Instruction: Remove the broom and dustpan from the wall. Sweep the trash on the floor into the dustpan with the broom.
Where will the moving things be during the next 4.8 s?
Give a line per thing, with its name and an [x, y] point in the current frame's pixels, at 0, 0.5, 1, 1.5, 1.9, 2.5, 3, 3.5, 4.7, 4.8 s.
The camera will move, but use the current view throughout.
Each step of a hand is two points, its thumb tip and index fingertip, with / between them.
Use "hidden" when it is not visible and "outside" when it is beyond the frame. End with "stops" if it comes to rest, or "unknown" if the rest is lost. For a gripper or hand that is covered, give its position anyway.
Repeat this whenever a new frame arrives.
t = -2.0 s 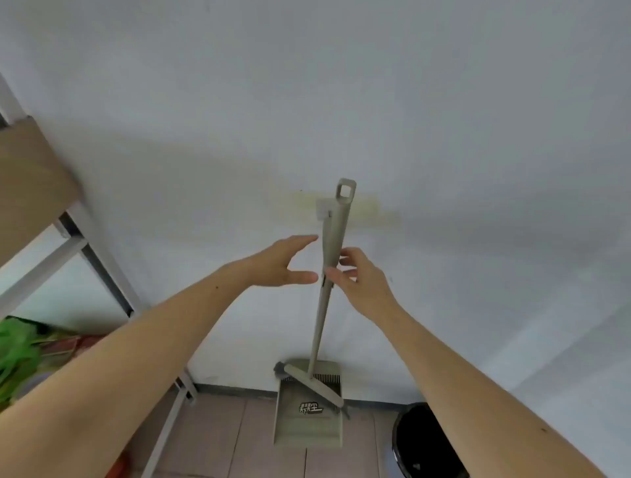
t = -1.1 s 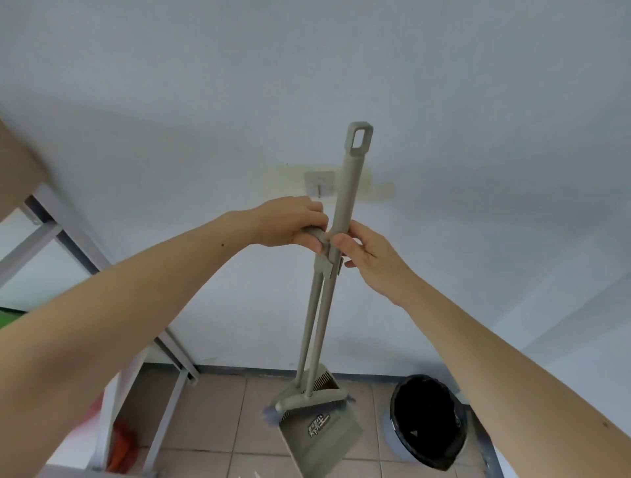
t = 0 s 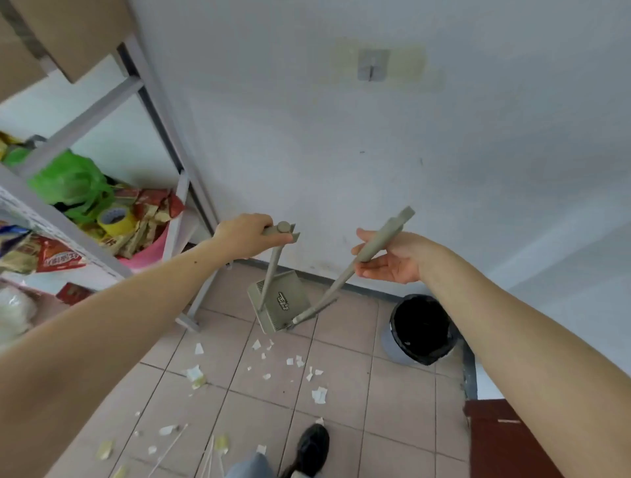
grey-green long-handled broom: [345, 276] [305, 389] [320, 451] outside outside [253, 427] [227, 463] outside outside outside
grey-green long-handled dustpan: [279, 299] [224, 402] [223, 465] [243, 455] [236, 473] [174, 461] [174, 453] outside outside outside
left hand: [293, 234]/[263, 240] [210, 340]/[182, 349] [192, 443]/[168, 449] [206, 465]/[180, 471] outside [112, 469]/outside [115, 463]/[89, 477] outside/[118, 472] outside outside
right hand: [353, 234]/[352, 255] [309, 397]/[312, 403] outside outside outside [255, 472]/[259, 468] outside outside outside outside

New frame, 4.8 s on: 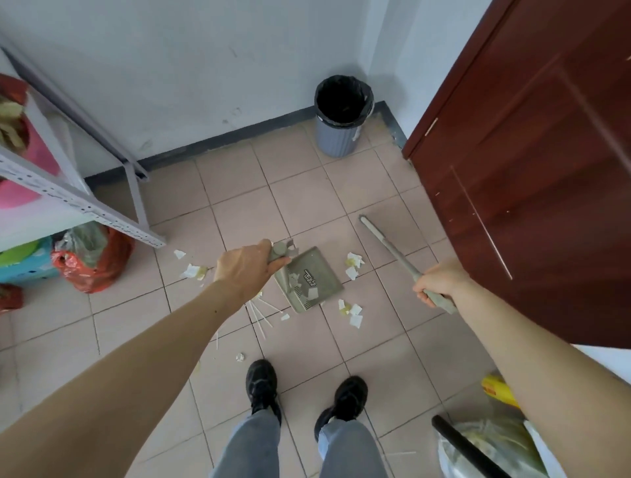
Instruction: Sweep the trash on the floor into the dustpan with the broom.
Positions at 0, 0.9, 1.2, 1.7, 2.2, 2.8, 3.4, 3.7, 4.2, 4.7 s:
grey-green long-handled broom: [405, 263] [397, 340] [392, 389] [340, 419] [320, 417] [247, 417] [239, 312] [216, 320] [183, 325] [168, 317]
grey-green long-handled dustpan: [307, 279] [293, 307] [288, 365] [274, 401] [214, 396] [190, 393] [144, 338] [133, 331] [120, 341] [74, 364]
white and yellow paper scraps and sticks: [257, 298] [257, 298] [257, 298] [265, 411] [207, 400] [188, 394] [144, 343] [126, 339] [126, 339] [69, 370]
left hand: [288, 254]/[261, 255] [269, 283]/[239, 279] [253, 331]/[223, 324] [258, 369]/[229, 360] [189, 363]/[161, 356] [160, 349]/[134, 349] [95, 312]/[81, 314] [88, 298]/[73, 305] [72, 308]/[56, 318] [9, 350]/outside
right hand: [418, 298]/[419, 297] [404, 381]/[405, 383] [396, 427]/[397, 438] [372, 462]/[372, 461] [323, 457]/[319, 472] [265, 465]/[274, 451] [241, 350]/[248, 346] [225, 357]/[233, 353] [209, 359]/[218, 352] [183, 354]/[191, 346]

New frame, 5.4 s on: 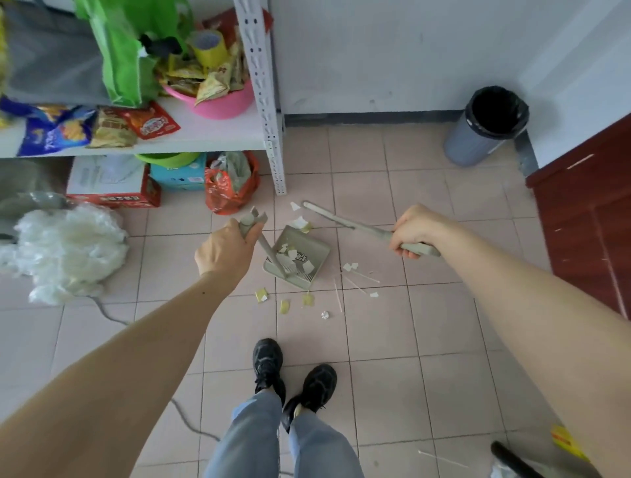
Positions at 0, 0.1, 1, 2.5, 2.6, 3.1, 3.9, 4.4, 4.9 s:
grey-green long-handled broom: [367, 229] [359, 222] [322, 249] [347, 338] [353, 336] [327, 355] [277, 351] [258, 349] [242, 353]
grey-green long-handled dustpan: [296, 257] [288, 257] [243, 254] [270, 322] [262, 327] [227, 346] [190, 344] [178, 339] [174, 340]
white and yellow paper scraps and sticks: [295, 260] [295, 260] [246, 257] [280, 304] [277, 306] [239, 314] [239, 314] [239, 314] [194, 327]
left hand: [258, 222]/[236, 238] [246, 223]/[224, 241] [219, 221]/[197, 234] [248, 275]/[222, 275] [237, 279]/[211, 280] [192, 306]/[168, 307] [153, 301]/[130, 304] [151, 308]/[130, 306] [145, 305]/[124, 304]
right hand: [396, 250]/[395, 249] [381, 245]/[382, 244] [371, 273]/[362, 262] [382, 375]/[384, 364] [381, 376]/[383, 367] [328, 403]/[337, 397] [293, 396]/[300, 384] [266, 395]/[272, 390] [264, 383]/[275, 370]

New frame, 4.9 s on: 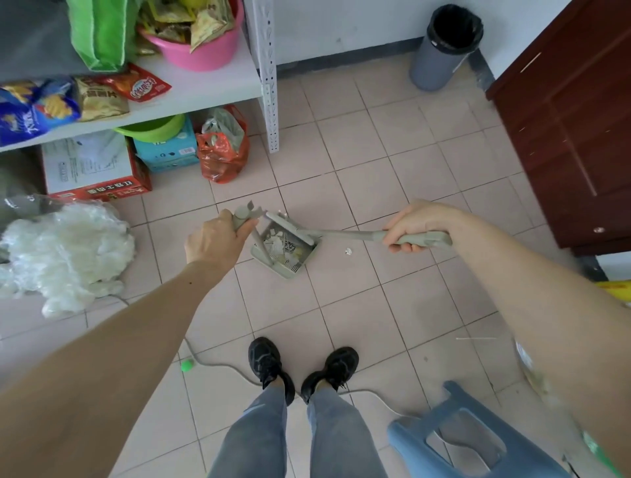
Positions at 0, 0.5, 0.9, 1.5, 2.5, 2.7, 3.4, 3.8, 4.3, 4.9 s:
grey-green long-handled broom: [353, 235] [335, 217] [322, 238] [295, 216] [316, 247] [349, 258] [333, 310] [303, 310] [270, 311] [259, 328]
grey-green long-handled dustpan: [284, 245] [256, 258] [257, 254] [227, 271] [229, 283] [246, 305] [260, 325] [231, 332] [178, 348] [168, 344]
white and yellow paper scraps and sticks: [279, 247] [252, 261] [254, 256] [241, 282] [241, 282] [241, 282] [241, 282] [234, 326] [175, 352] [169, 348]
left hand: [253, 217]/[226, 227] [214, 231]/[188, 247] [214, 232]/[189, 249] [173, 253]/[149, 279] [183, 264]/[157, 282] [200, 285]/[170, 302] [221, 305]/[191, 314] [181, 309]/[155, 321] [119, 331]/[94, 345] [125, 313]/[101, 324]
right hand: [388, 244]/[384, 242] [356, 247]/[359, 245] [361, 248]/[357, 244] [327, 236]/[327, 235] [362, 269]/[354, 257] [385, 291]/[384, 279] [354, 335]/[355, 331] [334, 323]/[338, 319] [292, 346]/[298, 337] [295, 351]/[298, 336]

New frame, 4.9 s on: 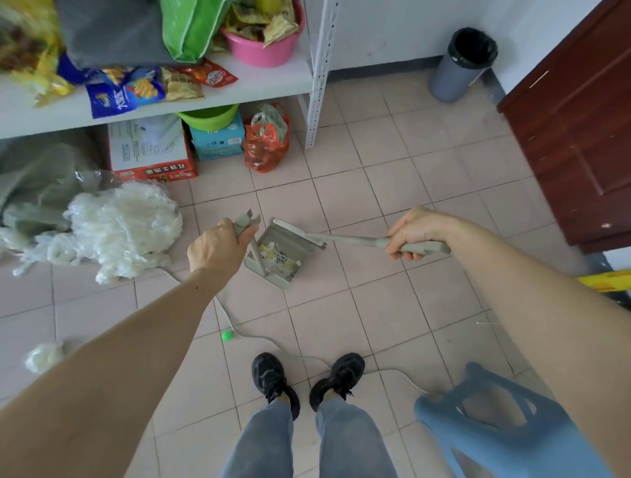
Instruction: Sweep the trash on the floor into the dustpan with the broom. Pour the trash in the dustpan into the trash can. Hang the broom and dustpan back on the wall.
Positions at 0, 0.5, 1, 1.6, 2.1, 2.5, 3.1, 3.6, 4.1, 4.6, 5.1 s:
grey-green long-handled broom: [357, 240] [422, 203] [527, 124] [590, 53] outside outside outside outside outside outside outside
grey-green long-handled dustpan: [279, 254] [348, 194] [472, 140] [538, 89] outside outside outside outside outside outside outside
white and yellow paper scraps and sticks: [277, 260] [345, 201] [469, 147] [530, 102] outside outside outside outside [467, 64] stops
left hand: [253, 222]/[226, 235] [340, 143]/[316, 163] [476, 34]/[453, 67] outside/[534, 11] outside outside outside outside outside outside outside
right hand: [392, 253]/[387, 249] [454, 226]/[450, 226] [559, 145]/[546, 150] [617, 66]/[605, 75] outside outside outside outside outside outside outside

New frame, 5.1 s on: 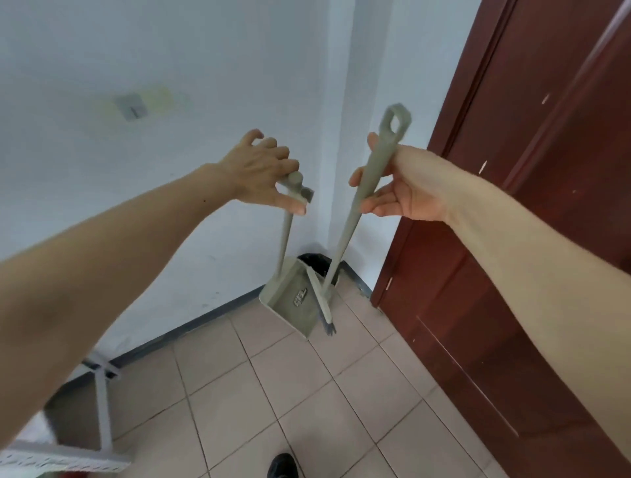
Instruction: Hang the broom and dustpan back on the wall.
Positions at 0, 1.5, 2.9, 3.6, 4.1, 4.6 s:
grey-green long-handled broom: [353, 219] [175, 132] [182, 140] [167, 140] [161, 148] [164, 152]
grey-green long-handled dustpan: [295, 295] [204, 240] [198, 209] [186, 225] [186, 232] [179, 222]
left hand: [305, 208]/[279, 179] [194, 139]/[167, 134] [178, 122]/[164, 124] [162, 130]/[162, 132] [155, 140]/[159, 143] [159, 142]/[162, 152]
right hand: [364, 141]/[352, 183] [151, 62]/[149, 73] [175, 177]/[182, 168] [160, 178]/[174, 174] [156, 188]/[168, 181] [161, 188]/[166, 179]

